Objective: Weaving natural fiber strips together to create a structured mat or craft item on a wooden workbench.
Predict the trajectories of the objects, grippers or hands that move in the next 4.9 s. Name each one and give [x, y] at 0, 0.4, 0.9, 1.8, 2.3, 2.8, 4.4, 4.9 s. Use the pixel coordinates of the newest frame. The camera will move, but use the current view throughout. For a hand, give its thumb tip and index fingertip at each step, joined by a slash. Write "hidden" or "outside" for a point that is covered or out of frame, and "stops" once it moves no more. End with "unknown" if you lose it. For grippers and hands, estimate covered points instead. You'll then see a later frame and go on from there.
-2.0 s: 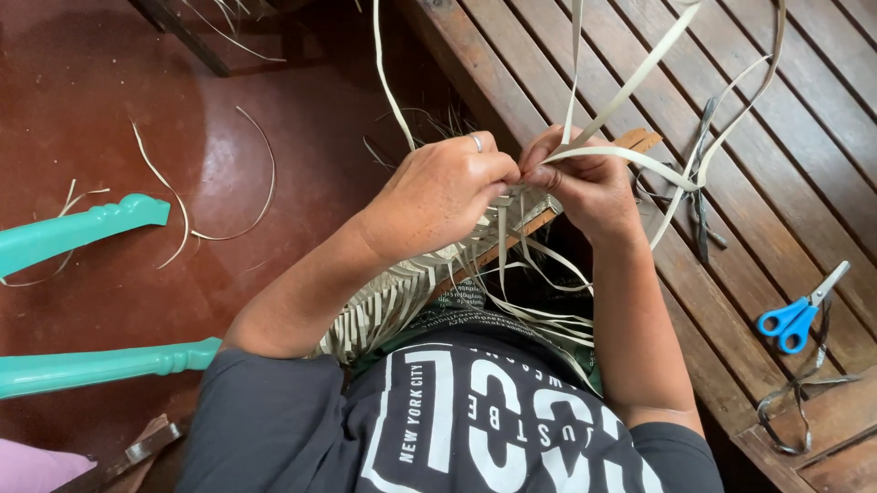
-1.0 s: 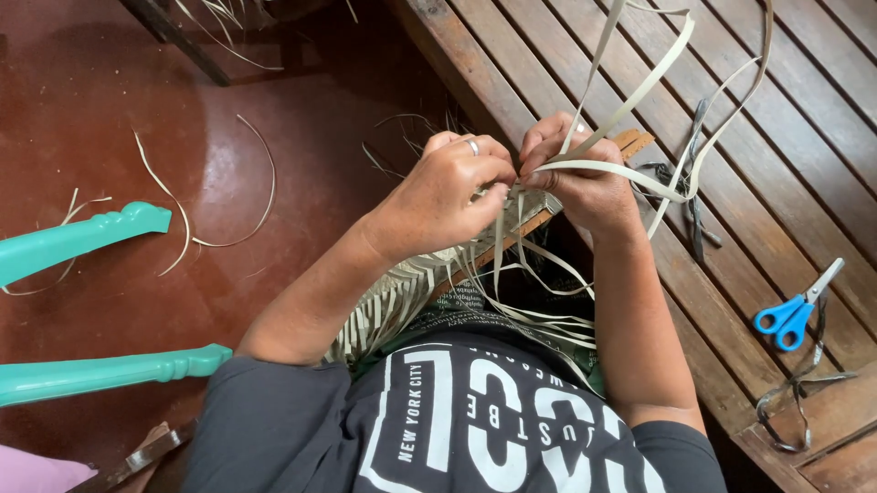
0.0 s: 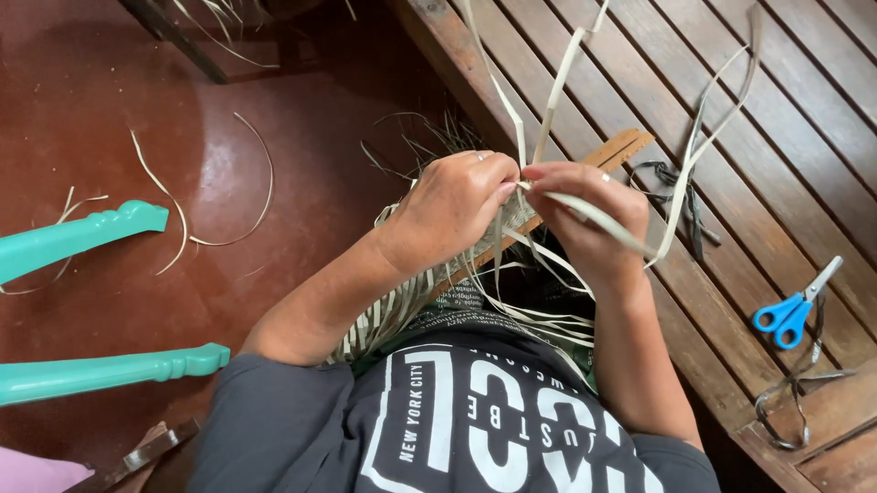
woven fiber mat with loose strips: [438, 270] [442, 268] [432, 262] [443, 269] [443, 261] [445, 261] [438, 235] [447, 237]
left hand: [509, 181]/[506, 189] [511, 176]/[501, 185] [508, 181]/[510, 198] [521, 177]/[526, 179] stops
right hand: [519, 194]/[523, 185] [547, 225]/[550, 214] [533, 198]/[540, 196] [536, 150]/[553, 148] [527, 220]/[535, 213] [524, 156]/[536, 152] [520, 165]/[513, 158] [517, 127]/[529, 127]

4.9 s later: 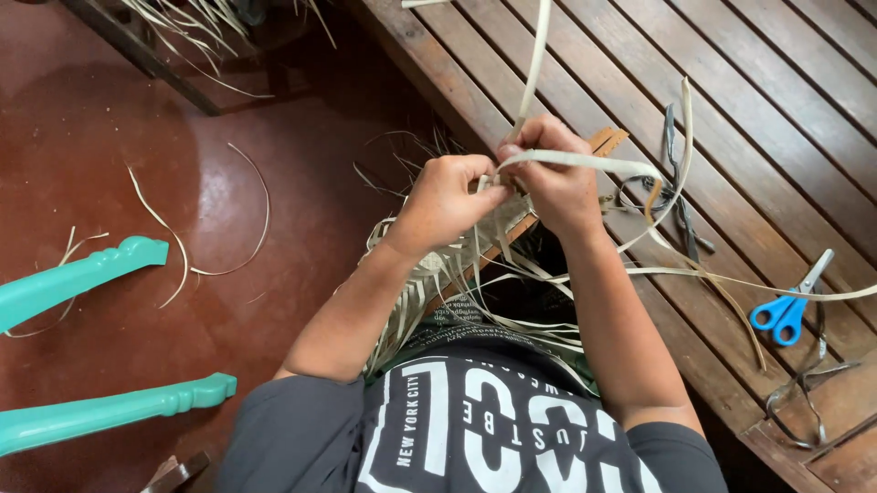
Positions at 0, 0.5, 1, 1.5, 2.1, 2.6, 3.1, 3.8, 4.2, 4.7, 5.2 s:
woven fiber mat with loose strips: [438, 260] [448, 267] [443, 249] [428, 252] [425, 265] [424, 255] [417, 266] [416, 264] [414, 258] [416, 275] [426, 260]
left hand: [506, 192]/[499, 194] [501, 184]/[489, 182] [508, 147]/[490, 152] unknown
right hand: [498, 150]/[510, 149] [533, 105]/[530, 122] [531, 195]/[523, 190] [485, 188]/[485, 183] [484, 190]/[490, 181] [492, 187]/[507, 203] [490, 190]/[496, 177] [504, 183]/[506, 182] [502, 180]/[505, 181] [507, 178]/[509, 178] [512, 177]/[523, 174]

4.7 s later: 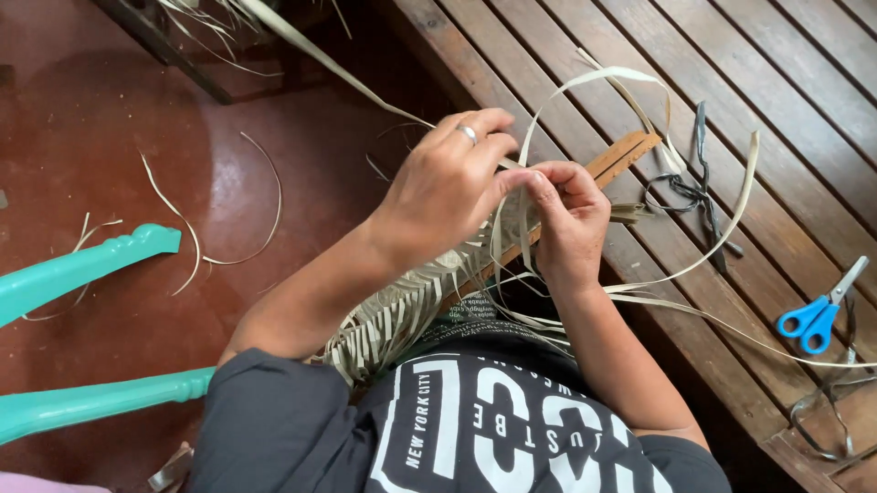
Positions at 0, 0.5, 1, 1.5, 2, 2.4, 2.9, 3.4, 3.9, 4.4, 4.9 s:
woven fiber mat with loose strips: [436, 274] [445, 258] [442, 256] [439, 250] [434, 251] [431, 253] [437, 255] stops
left hand: [528, 179]/[514, 165] [518, 180]/[521, 178] [524, 179]/[526, 184] [517, 160]/[503, 181] [509, 158]/[513, 172] [509, 166]/[508, 173] [519, 167]/[517, 174] [516, 153]/[511, 160] [523, 162]/[519, 170] [520, 167]/[523, 175] [519, 166]/[532, 169]
right hand: [531, 175]/[532, 174] [536, 174]/[547, 171] [536, 194]/[537, 205] [607, 152]/[628, 137] [515, 181]/[520, 172] [513, 147]/[525, 136] [517, 131]/[534, 120] [536, 157]/[543, 152] [535, 180]/[550, 165] [501, 201]/[509, 203] [531, 183]/[539, 179]

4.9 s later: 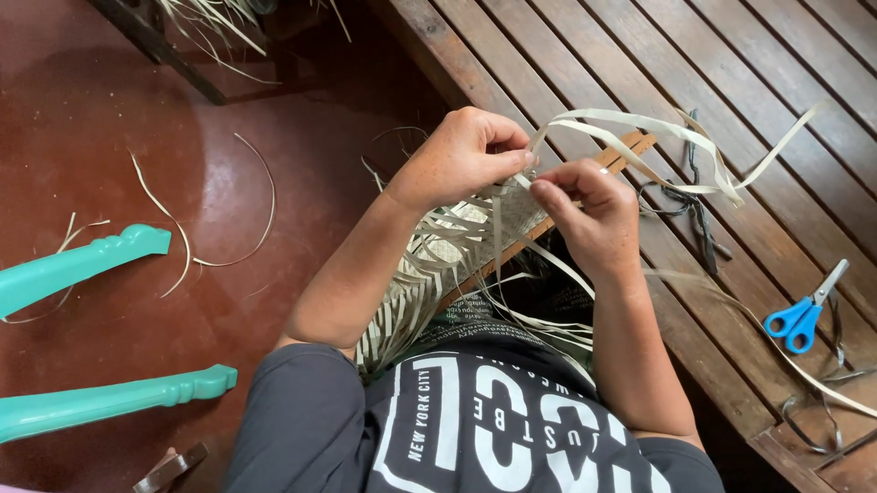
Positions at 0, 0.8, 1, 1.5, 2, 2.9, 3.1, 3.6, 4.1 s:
left hand: [522, 166]/[534, 170] [506, 162]/[527, 162] [503, 166]/[522, 163] [507, 170]/[525, 163] [507, 168]/[526, 160] [519, 169]/[525, 167] [512, 154]/[509, 165] [520, 162]/[517, 164] unknown
right hand: [533, 184]/[540, 180] [526, 167]/[533, 166] [523, 169]/[532, 169] [531, 144]/[530, 146] [646, 195]/[555, 174] [531, 198]/[527, 193] [585, 268]/[595, 274] [523, 190]/[520, 161] [513, 174]/[512, 180]

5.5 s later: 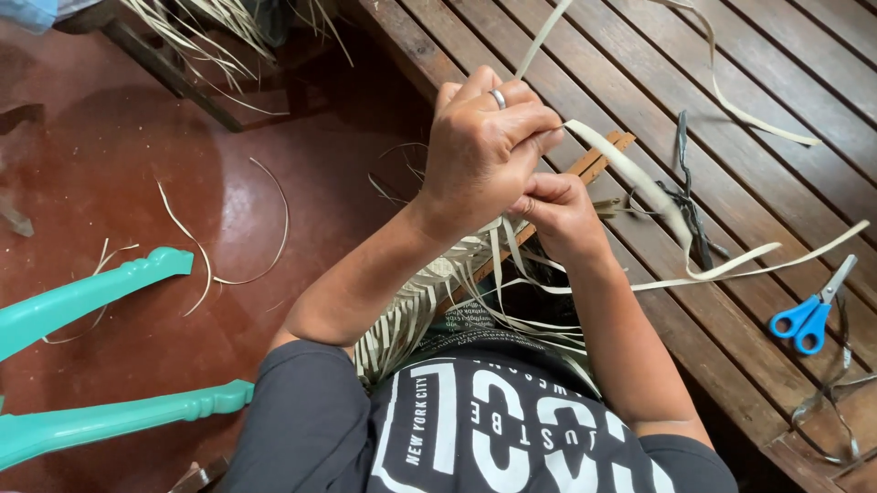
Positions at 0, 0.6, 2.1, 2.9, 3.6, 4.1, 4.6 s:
woven fiber mat with loose strips: [438, 270] [426, 289] [426, 282] [427, 273] [428, 280] [431, 262] [427, 279]
left hand: [562, 124]/[553, 138] [500, 190]/[487, 191] [506, 186]/[499, 180] [516, 186]/[504, 181] [532, 195]/[505, 204] [420, 119]/[417, 169] [504, 191]/[483, 188]
right hand: [507, 203]/[504, 205] [495, 199]/[501, 189] [505, 195]/[506, 188] [514, 195]/[512, 195] [529, 202]/[528, 207] [534, 190]/[532, 198] [504, 181]/[504, 179]

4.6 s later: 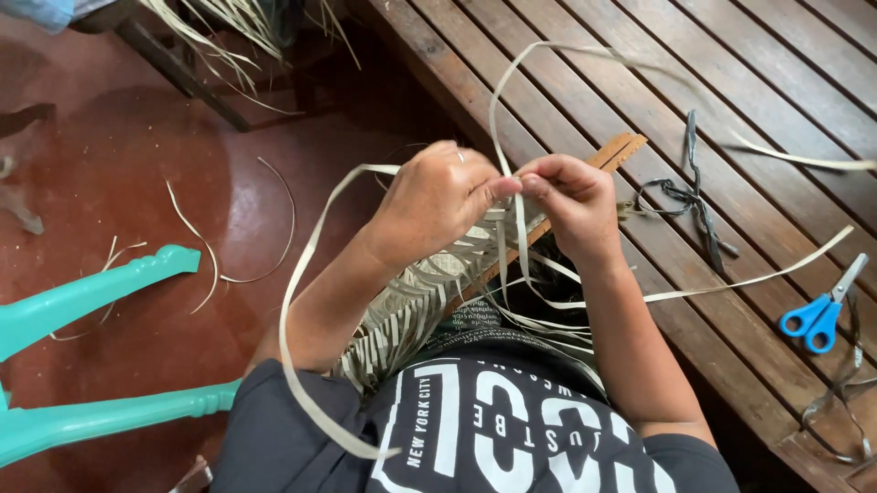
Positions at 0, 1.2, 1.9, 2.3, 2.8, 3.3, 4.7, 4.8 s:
woven fiber mat with loose strips: [438, 274] [447, 270] [451, 246] [445, 250] [445, 257] [449, 255] [457, 253] [457, 251]
left hand: [517, 186]/[495, 183] [517, 184]/[514, 185] [495, 150]/[489, 156] [493, 157]/[489, 158] [499, 155]/[494, 158] [496, 160]/[499, 156] [504, 160]/[505, 164] [505, 158]/[509, 160]
right hand: [515, 178]/[515, 175] [526, 158]/[528, 151] [530, 167]/[523, 155] [503, 156]/[503, 155] [497, 150]/[507, 145] [504, 145]/[506, 135] [508, 132]/[512, 123] [521, 135]/[522, 128]

